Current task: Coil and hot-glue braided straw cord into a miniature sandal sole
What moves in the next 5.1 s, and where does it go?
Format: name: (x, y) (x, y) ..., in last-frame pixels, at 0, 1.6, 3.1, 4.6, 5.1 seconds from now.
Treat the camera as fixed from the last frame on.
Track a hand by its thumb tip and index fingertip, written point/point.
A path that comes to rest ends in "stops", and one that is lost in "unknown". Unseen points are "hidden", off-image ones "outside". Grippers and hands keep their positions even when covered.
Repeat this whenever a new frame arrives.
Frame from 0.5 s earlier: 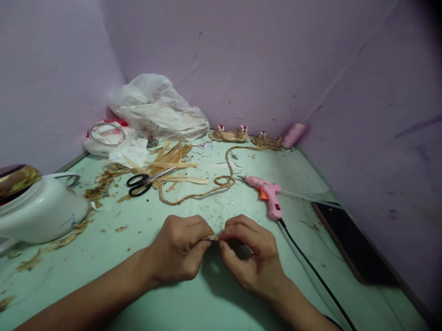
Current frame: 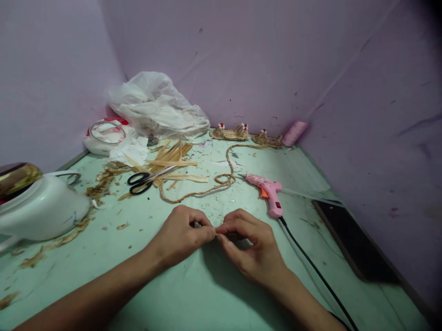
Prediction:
oval braided straw sandal sole: (215, 235) (217, 228) (214, 218) stops
pink hot glue gun: (267, 188) (267, 188) (278, 188) (278, 231) (278, 232)
right hand: (221, 235)/(216, 236) (229, 228)/(226, 214) (272, 213)/(265, 204) (272, 248)/(269, 227) (272, 249)/(269, 237)

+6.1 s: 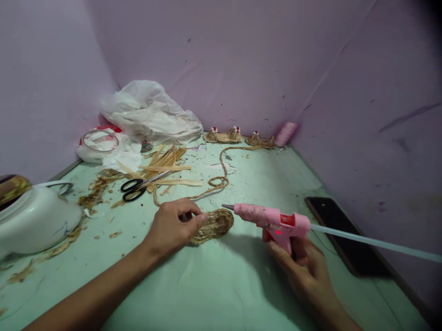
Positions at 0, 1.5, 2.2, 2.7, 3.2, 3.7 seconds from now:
pink hot glue gun: (278, 222) (273, 243) (278, 243) (276, 243) stops
left hand: (204, 216)/(202, 223) (207, 225)/(205, 223) (209, 220)/(209, 224) (208, 218)/(210, 225) (213, 224)/(213, 223) (212, 222)/(212, 223)
right hand: (270, 241)/(266, 236) (269, 264)/(262, 251) (272, 263)/(267, 251) (272, 264)/(267, 255) (271, 263)/(266, 257) (271, 264)/(267, 264)

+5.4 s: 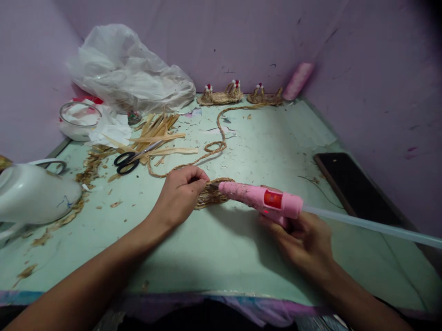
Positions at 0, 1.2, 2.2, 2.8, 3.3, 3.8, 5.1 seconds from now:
oval braided straw sandal sole: (210, 193) (210, 191) (210, 187) (213, 187) (216, 172) (212, 194) (213, 190)
pink hot glue gun: (267, 200) (270, 155) (267, 158) stops
left hand: (206, 183)/(207, 186) (213, 205)/(208, 177) (203, 201)/(209, 189) (196, 198)/(206, 173) (218, 179)/(216, 179) (214, 193)/(215, 192) (210, 207)/(209, 210)
right hand: (264, 219)/(264, 226) (265, 165)/(273, 174) (215, 199)/(216, 157) (220, 203)/(221, 160) (214, 182)/(223, 165) (233, 204)/(217, 165) (219, 204)/(218, 205)

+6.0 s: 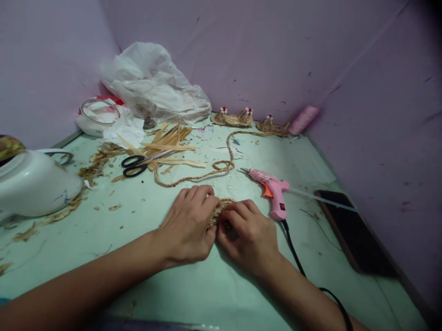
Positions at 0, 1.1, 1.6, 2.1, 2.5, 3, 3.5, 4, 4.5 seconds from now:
left hand: (212, 223)/(218, 209) (211, 219)/(220, 207) (213, 221)/(220, 206) (216, 219)/(219, 206) (215, 226)/(219, 205) stops
right hand: (223, 222)/(221, 223) (224, 224)/(220, 224) (223, 224)/(219, 224) (222, 225)/(220, 224) (223, 225)/(222, 224) (225, 225)/(224, 224) (227, 228)/(227, 222) (274, 200)/(267, 198) (251, 196)/(251, 202)

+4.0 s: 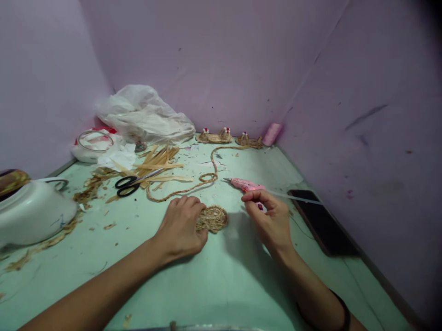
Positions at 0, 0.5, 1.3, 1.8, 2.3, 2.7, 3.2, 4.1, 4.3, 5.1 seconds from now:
oval braided straw sandal sole: (207, 219) (208, 218) (209, 218) (205, 217) (210, 214) (208, 215) (214, 217) (203, 223) (201, 218) (190, 197)
left hand: (205, 228)/(207, 210) (209, 227)/(207, 211) (207, 228)/(207, 213) (204, 228)/(208, 213) (203, 222)/(209, 210) (204, 223)/(209, 208) (208, 227)/(213, 206) (190, 198)/(199, 193) (201, 211)/(203, 214) (194, 201)/(203, 203)
right hand: (249, 201)/(243, 200) (231, 200)/(232, 206) (222, 212)/(223, 224) (213, 224)/(208, 223) (217, 223)/(210, 225) (235, 200)/(231, 194) (233, 208)/(231, 195) (219, 215)/(216, 194) (215, 206)/(214, 186) unknown

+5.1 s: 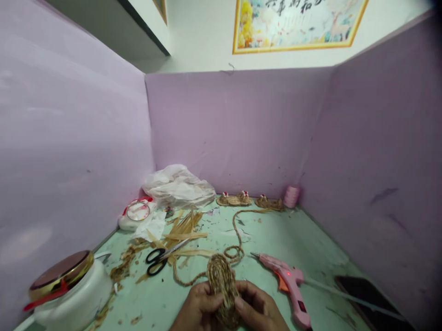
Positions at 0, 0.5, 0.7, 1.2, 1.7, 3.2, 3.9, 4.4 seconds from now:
oval braided straw sandal sole: (223, 290) (228, 295) (228, 304) (231, 306) (232, 315) (234, 309) (245, 311) (265, 292)
left hand: (228, 297)/(236, 297) (229, 303)/(233, 294) (220, 312)/(229, 298) (237, 326)/(240, 301) (234, 318)/(233, 311) (233, 302)/(228, 302) (206, 267)/(209, 275) (161, 267)/(165, 258)

